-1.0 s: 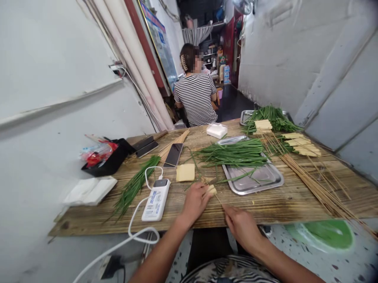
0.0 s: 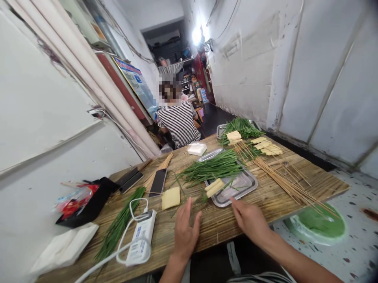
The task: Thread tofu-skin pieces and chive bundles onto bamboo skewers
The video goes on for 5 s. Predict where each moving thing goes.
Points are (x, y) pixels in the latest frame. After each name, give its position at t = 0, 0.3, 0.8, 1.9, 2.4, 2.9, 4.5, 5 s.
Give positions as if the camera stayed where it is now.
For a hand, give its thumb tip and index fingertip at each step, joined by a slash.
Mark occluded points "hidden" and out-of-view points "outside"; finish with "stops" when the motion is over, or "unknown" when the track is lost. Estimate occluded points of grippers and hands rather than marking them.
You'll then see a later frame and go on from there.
bamboo skewer with tofu-skin rolls: (217, 189) (234, 184) stops
tofu-skin chive roll: (213, 185) (232, 181) stops
tofu-skin piece: (171, 198) (171, 198) (171, 198) (169, 195) (181, 213) (192, 214) (192, 218) (193, 224)
small bunch of chives: hidden hidden hidden hidden hidden hidden (228, 154) (218, 177)
left hand: (197, 215)/(191, 200) (190, 217)/(192, 207) (172, 204)/(173, 200) (167, 205)/(170, 198) (178, 225)/(183, 219) (200, 233)/(199, 216) (192, 221)/(197, 211) (217, 178)/(218, 178)
right hand: (235, 206)/(226, 199) (252, 196)/(246, 191) (182, 203)/(180, 205) (177, 197)/(177, 201) (187, 213)/(186, 218) (225, 169)/(226, 172) (235, 153)/(237, 160) (220, 172)/(226, 179)

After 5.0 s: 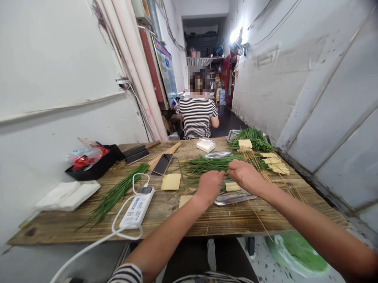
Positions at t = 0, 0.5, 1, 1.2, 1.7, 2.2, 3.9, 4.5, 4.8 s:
small bunch of chives: (224, 176) (212, 193) (208, 198) (212, 197) (219, 183) (221, 181) (213, 183) (204, 185) (198, 192)
left hand: (224, 177)/(223, 177) (227, 178)/(222, 189) (228, 185)/(220, 193) (228, 189)/(220, 198) (222, 189)/(217, 198) (217, 179)/(217, 188) (209, 186)/(209, 198) (202, 176)/(210, 179) (200, 180)/(200, 191)
right hand: (228, 172)/(233, 180) (237, 178)/(225, 163) (226, 187)/(220, 182) (224, 186)/(227, 190) (222, 189)/(226, 192) (223, 179)/(229, 184) (222, 178)/(217, 179) (208, 197)/(203, 192) (202, 205)/(194, 195)

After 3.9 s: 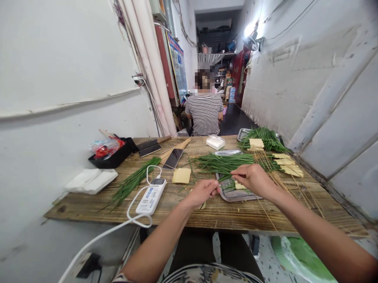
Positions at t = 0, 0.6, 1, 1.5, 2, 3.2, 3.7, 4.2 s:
tofu-skin piece: (201, 205) (201, 205) (201, 205) (197, 197) stops
small bunch of chives: (224, 179) (216, 180) (209, 186) (198, 197) (197, 199) hidden hidden hidden
left hand: (221, 181)/(220, 193) (214, 172)/(222, 175) (212, 175)/(211, 185) (200, 197)/(199, 203) (193, 201)/(197, 201) (193, 204)/(196, 205) (194, 200)/(196, 201) (193, 204)/(200, 202)
right hand: (234, 175)/(229, 176) (220, 191)/(215, 187) (213, 198)/(206, 189) (201, 198)/(198, 201) (200, 200)/(199, 205) (201, 202)/(202, 209) (203, 201)/(202, 206) (203, 201)/(202, 205)

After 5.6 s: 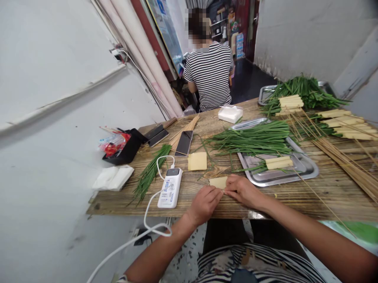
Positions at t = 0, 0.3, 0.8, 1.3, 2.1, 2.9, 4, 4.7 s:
left hand: (220, 200)/(225, 194) (221, 197)/(225, 194) (221, 197)/(225, 195) (220, 197)/(224, 194) (220, 195)/(223, 194) stops
right hand: (224, 191)/(228, 199) (225, 193)/(225, 195) (223, 193)/(227, 199) (223, 192)/(226, 197) (224, 191)/(227, 198) (224, 189)/(222, 192) (222, 190)/(225, 194) unknown

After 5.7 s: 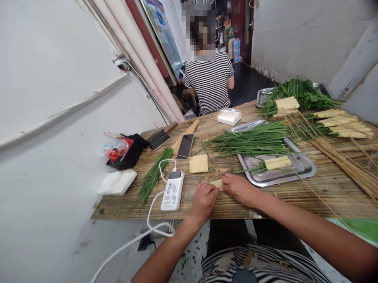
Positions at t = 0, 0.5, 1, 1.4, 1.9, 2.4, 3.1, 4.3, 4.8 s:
bamboo skewer with tofu-skin rolls: (279, 164) (279, 164) (279, 164) (279, 164) (279, 164) (279, 164) (279, 164) (298, 167) (235, 196)
tofu-skin chive roll: (277, 160) (277, 160) (277, 160) (277, 160) (277, 160) (277, 160) (277, 160) (292, 162) (230, 192)
tofu-skin piece: (217, 184) (217, 183) (216, 183) (217, 182) (217, 182) (217, 181) (217, 176) (222, 179) (221, 178)
left hand: (219, 192)/(221, 190) (219, 188)/(221, 192) (218, 189)/(220, 188) (218, 190)/(222, 188) (218, 188)/(219, 186) (217, 184)/(217, 186) (218, 183)/(221, 180) stops
right hand: (222, 189)/(228, 194) (222, 189)/(224, 190) (221, 188)/(225, 192) (221, 186)/(224, 189) (220, 186)/(223, 187) (220, 185)/(220, 185) (220, 182)/(220, 182) (353, 210)/(339, 190) (271, 223)/(257, 209)

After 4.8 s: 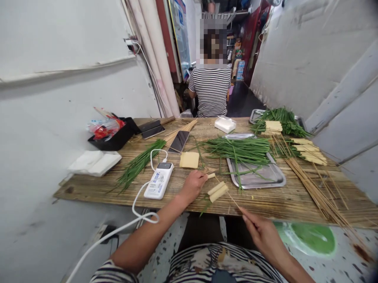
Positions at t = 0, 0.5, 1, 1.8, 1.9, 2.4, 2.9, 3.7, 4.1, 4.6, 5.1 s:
bamboo skewer with tofu-skin rolls: (220, 193) (217, 194) (217, 193) (217, 193) (217, 193) (216, 192) (214, 188) (212, 180) (221, 174) (261, 171) hidden
tofu-skin chive roll: (216, 189) (214, 190) (214, 190) (214, 189) (214, 189) (213, 188) (211, 184) (210, 177) (219, 172) (260, 170) hidden
tofu-skin piece: (210, 176) (210, 176) (210, 176) (210, 176) (210, 175) (210, 176) (210, 175) (209, 174) (217, 168) (259, 167) hidden
left hand: (208, 179)/(209, 180) (207, 179)/(208, 177) (208, 178)/(209, 177) (208, 177)/(209, 178) (208, 177)/(209, 179) (209, 177)/(210, 180) (208, 176)/(209, 181) (209, 180)/(210, 174) (216, 181)/(214, 165) (216, 184)/(222, 174) (207, 180)/(213, 176)
right hand: (246, 218)/(237, 206) (242, 221)/(231, 204) (241, 221)/(231, 205) (241, 219)/(232, 204) (241, 219)/(231, 203) (239, 218)/(230, 203) (237, 213)/(227, 199) (232, 204)/(224, 189) (248, 208)/(236, 187) (281, 192)/(275, 186) (234, 159)/(234, 162)

